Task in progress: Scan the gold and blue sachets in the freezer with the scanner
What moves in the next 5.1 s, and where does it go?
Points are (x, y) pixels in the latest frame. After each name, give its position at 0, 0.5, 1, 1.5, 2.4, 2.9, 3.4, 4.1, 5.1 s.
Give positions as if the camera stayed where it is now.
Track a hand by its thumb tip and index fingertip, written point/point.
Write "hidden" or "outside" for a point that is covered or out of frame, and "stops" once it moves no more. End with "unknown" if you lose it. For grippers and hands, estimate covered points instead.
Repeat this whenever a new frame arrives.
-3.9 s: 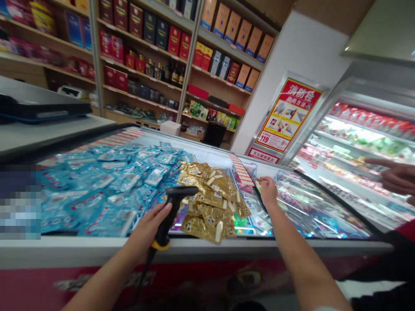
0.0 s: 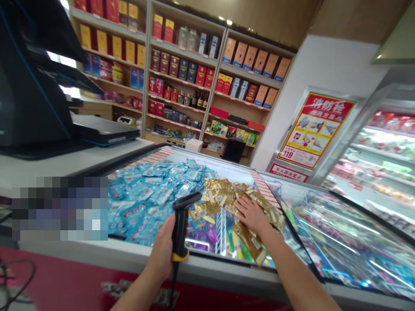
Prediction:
black and yellow barcode scanner: (182, 222) (241, 222) (322, 240) (314, 240) (324, 253) (313, 250) (314, 251) (312, 241) (308, 243)
heap of gold sachets: (239, 214) (247, 211) (236, 205) (235, 205) (247, 213) stops
gold foil sachet: hidden hidden hidden hidden hidden (282, 214) (263, 196) (276, 217) (273, 210)
left hand: (176, 216)/(183, 216) (237, 218)/(233, 206) (297, 241)/(296, 228) (265, 221)/(268, 217) (246, 248)/(250, 226) (282, 206)/(280, 205) (262, 191)/(259, 188) (263, 210)/(265, 209) (265, 213)/(263, 201)
right hand: (237, 214)/(233, 203) (227, 240)/(227, 223) (320, 241)/(313, 235) (314, 242)/(307, 241) (327, 250)/(316, 251) (315, 246)/(306, 250) (314, 246)/(308, 248) (315, 235)/(305, 233) (306, 235)/(302, 244)

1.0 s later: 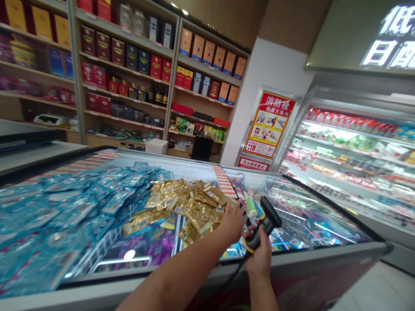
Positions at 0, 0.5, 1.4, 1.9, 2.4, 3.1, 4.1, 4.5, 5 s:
black and yellow barcode scanner: (263, 225) (257, 226) (265, 237) (257, 236) (257, 237) (256, 228) (253, 230) stops
heap of gold sachets: (187, 208) (181, 209) (181, 219) stops
gold foil sachet: hidden hidden hidden (233, 207) (215, 193) (227, 212) (225, 205) (225, 205) (224, 208)
left hand: (246, 230)/(247, 217) (218, 218)/(223, 212) (193, 254)/(200, 227) (235, 199)/(234, 198) (217, 187)/(215, 185) (217, 207)/(219, 206) (219, 210)/(218, 197) (224, 209)/(222, 199) (200, 202)/(195, 196)
right hand: (260, 227)/(257, 222) (256, 228)/(253, 228) (266, 233)/(259, 236) (257, 231)/(252, 237) (257, 232)/(253, 235) (257, 221)/(252, 221) (251, 223)/(249, 232) stops

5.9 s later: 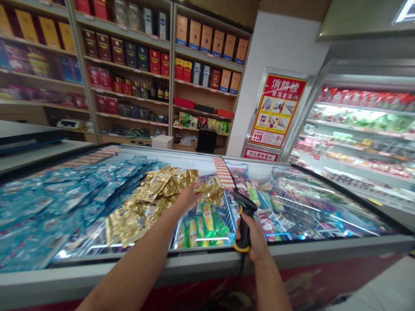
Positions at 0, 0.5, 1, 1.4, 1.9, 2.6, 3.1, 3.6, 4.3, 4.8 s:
gold foil sachet: (207, 187) (209, 190) (210, 190) (210, 191) (210, 194) (210, 194) hidden hidden hidden hidden
gold foil sachet: hidden hidden hidden hidden hidden (174, 171) (211, 193) (211, 193) (214, 195) (215, 195)
left hand: (203, 194)/(201, 185) (204, 196)/(204, 187) (203, 196)/(204, 187) (203, 195)/(203, 186) (191, 184)/(192, 179) (173, 179)/(169, 168) (205, 197)/(203, 189) (206, 198)/(205, 190) (207, 198)/(208, 196) (183, 193)/(176, 178)

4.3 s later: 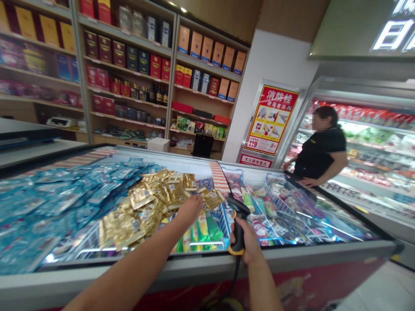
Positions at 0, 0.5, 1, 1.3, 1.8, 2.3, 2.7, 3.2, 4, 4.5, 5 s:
black and yellow barcode scanner: (239, 225) (239, 224) (240, 224) (257, 252) outside outside outside outside outside outside outside
gold foil sachet: hidden (172, 184) (200, 180) (212, 196) (234, 212) (228, 226) (222, 226) (218, 225) hidden hidden hidden
left hand: (203, 202)/(204, 200) (179, 196)/(173, 182) (193, 192)/(190, 188) (208, 197)/(205, 194) (229, 217)/(228, 215) (225, 236)/(224, 231) (217, 234)/(215, 226) (201, 230)/(204, 217) unknown
right hand: (237, 216)/(235, 222) (236, 217)/(234, 227) (239, 217)/(236, 221) (256, 239)/(254, 242) (269, 293)/(266, 291) outside/(256, 310) outside/(248, 309) outside/(241, 310) outside outside outside

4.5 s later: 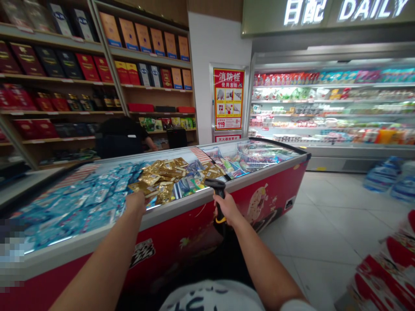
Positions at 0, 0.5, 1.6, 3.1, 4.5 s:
gold foil sachet: hidden (189, 183) (198, 180) hidden hidden

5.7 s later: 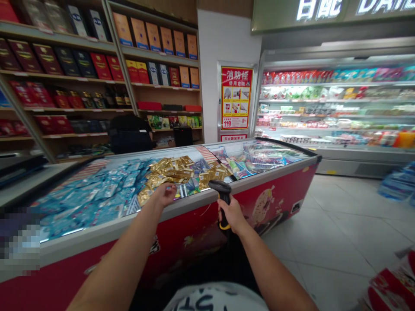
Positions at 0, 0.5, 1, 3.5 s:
black and yellow barcode scanner: (224, 202) (220, 204) (217, 208) (218, 208)
left hand: (175, 185)/(174, 183) (186, 193)/(182, 188) (185, 191)/(181, 190) (156, 189)/(151, 187)
right hand: (219, 199)/(220, 199) (215, 201)/(217, 201) (211, 206)/(213, 206) (211, 205)/(213, 205)

